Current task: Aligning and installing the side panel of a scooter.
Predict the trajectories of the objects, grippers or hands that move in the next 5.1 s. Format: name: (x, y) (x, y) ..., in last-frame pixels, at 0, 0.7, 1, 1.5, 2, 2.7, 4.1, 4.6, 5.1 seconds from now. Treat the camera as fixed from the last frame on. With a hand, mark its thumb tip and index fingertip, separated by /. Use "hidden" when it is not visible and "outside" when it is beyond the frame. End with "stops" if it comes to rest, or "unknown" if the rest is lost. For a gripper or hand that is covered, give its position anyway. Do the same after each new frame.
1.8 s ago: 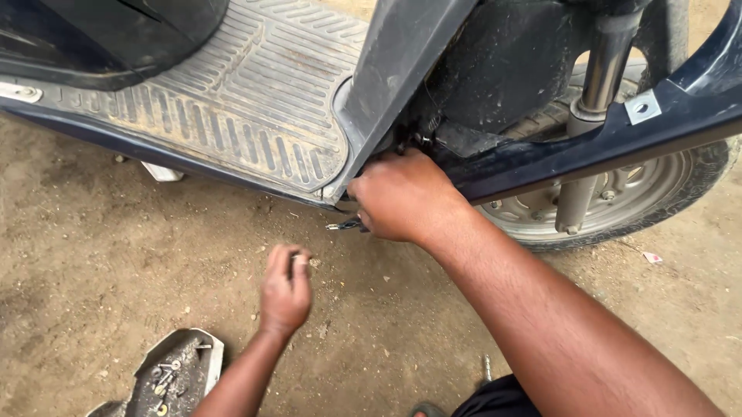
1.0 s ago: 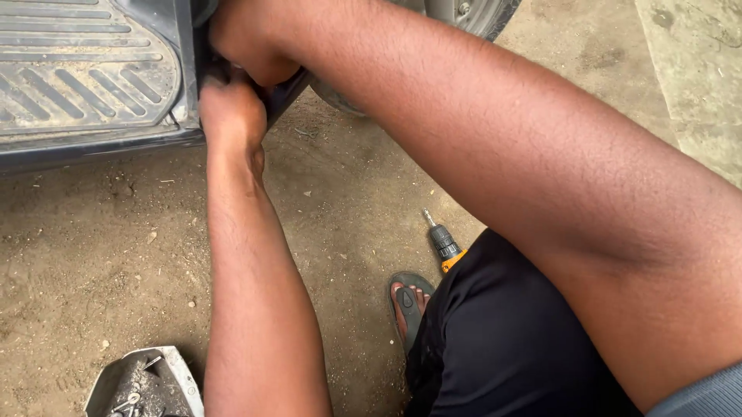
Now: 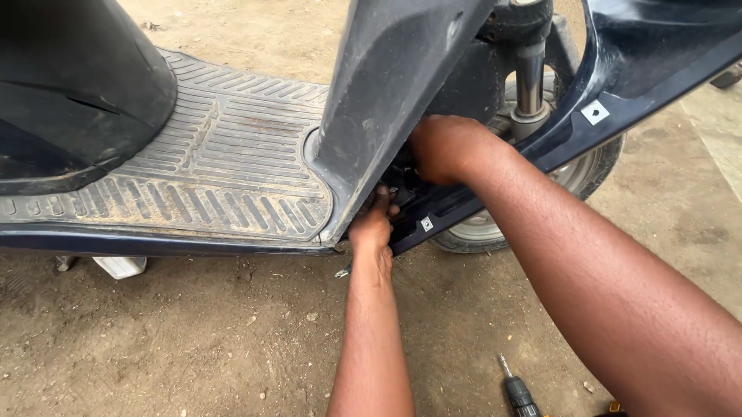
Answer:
dark blue scooter side panel: (568, 141) (556, 138) (555, 141) (572, 139) (575, 144) (570, 140) (571, 141) (570, 139) (547, 139)
left hand: (382, 188)/(380, 185) (359, 206)/(349, 208) (357, 210)/(345, 201) (354, 220)/(347, 212) (358, 220)/(349, 208) (350, 210)/(345, 203) (354, 205)/(352, 197) (355, 201)/(352, 193) (355, 188)/(357, 184)
right hand: (426, 166)/(416, 152) (401, 199)/(388, 182) (392, 214)/(376, 202) (389, 210)/(383, 192) (387, 213)/(380, 192) (382, 211)/(375, 193) (380, 211)/(376, 197) (380, 212)/(376, 198) (368, 223)/(367, 177)

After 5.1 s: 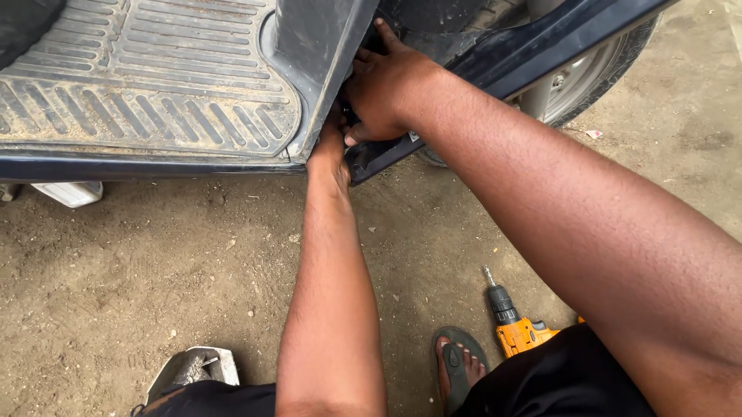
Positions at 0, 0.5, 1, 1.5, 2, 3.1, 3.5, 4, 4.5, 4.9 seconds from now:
dark blue scooter side panel: (580, 29) (597, 28) outside (480, 96) (472, 101) (515, 81) (519, 69) (510, 71) (508, 73) (604, 37)
left hand: (337, 105)/(339, 102) (335, 107)/(331, 102) (335, 104)/(329, 104) (327, 111)/(340, 105) (325, 109)/(333, 106) (325, 108)/(335, 93) (331, 104)/(341, 93) (330, 112)/(340, 106) (379, 133)/(381, 127) (350, 130)/(347, 125)
right hand: (351, 145)/(349, 88) (350, 115)/(346, 92) (336, 105)/(338, 80) (347, 99)/(349, 79) (342, 100)/(342, 90) (340, 95)/(343, 76) (342, 94)/(346, 83) (343, 94)/(346, 92) (338, 89)/(341, 88) (350, 104)/(354, 76)

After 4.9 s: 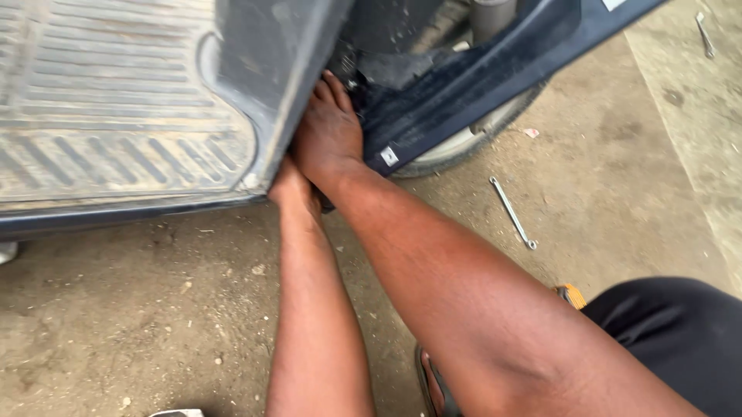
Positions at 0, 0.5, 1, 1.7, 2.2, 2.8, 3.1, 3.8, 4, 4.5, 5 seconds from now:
dark blue scooter side panel: (545, 41) (546, 32) (553, 33) (527, 30) (532, 30) (543, 24) (547, 26) (527, 50) (470, 73) (517, 48) (515, 45)
left hand: (293, 149)/(288, 143) (279, 145)/(271, 141) (283, 154)/(278, 144) (269, 136)/(256, 131) (257, 141)/(253, 136) (252, 133)/(248, 133) (247, 138)/(246, 138) (245, 142)/(243, 141) (250, 142)/(247, 138) (261, 133)/(259, 128) (261, 152)/(261, 146)
right hand: (290, 121)/(290, 89) (329, 204)/(310, 188) (314, 246)/(305, 230) (271, 164)/(260, 137) (261, 150)/(262, 130) (258, 138)/(263, 119) (261, 132)/(266, 115) (255, 143)/(259, 118) (233, 158)/(235, 134) (267, 132)/(268, 115) (262, 136)/(265, 121)

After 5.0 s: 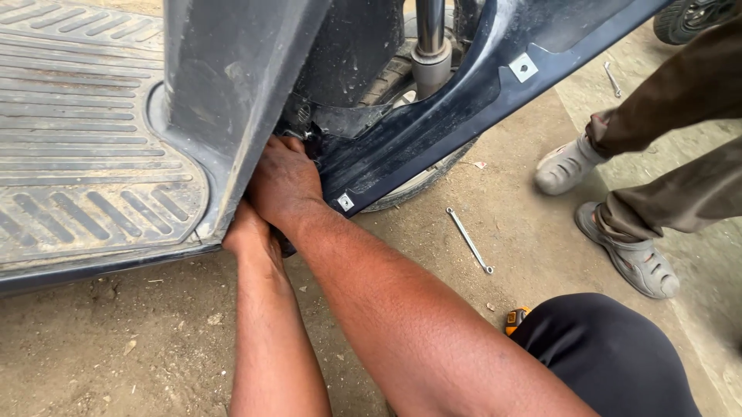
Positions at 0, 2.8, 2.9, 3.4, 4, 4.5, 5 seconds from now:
dark blue scooter side panel: (496, 93) hidden hidden (511, 79) (514, 77) (506, 85) (517, 75)

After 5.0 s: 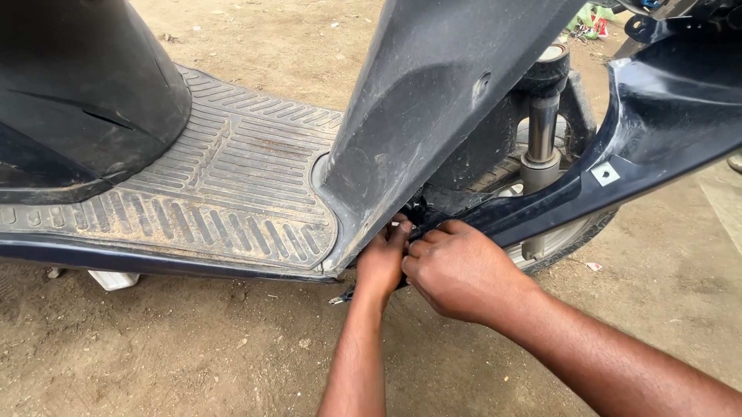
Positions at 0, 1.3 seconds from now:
left hand: (407, 226)/(405, 224) (402, 205)/(396, 206)

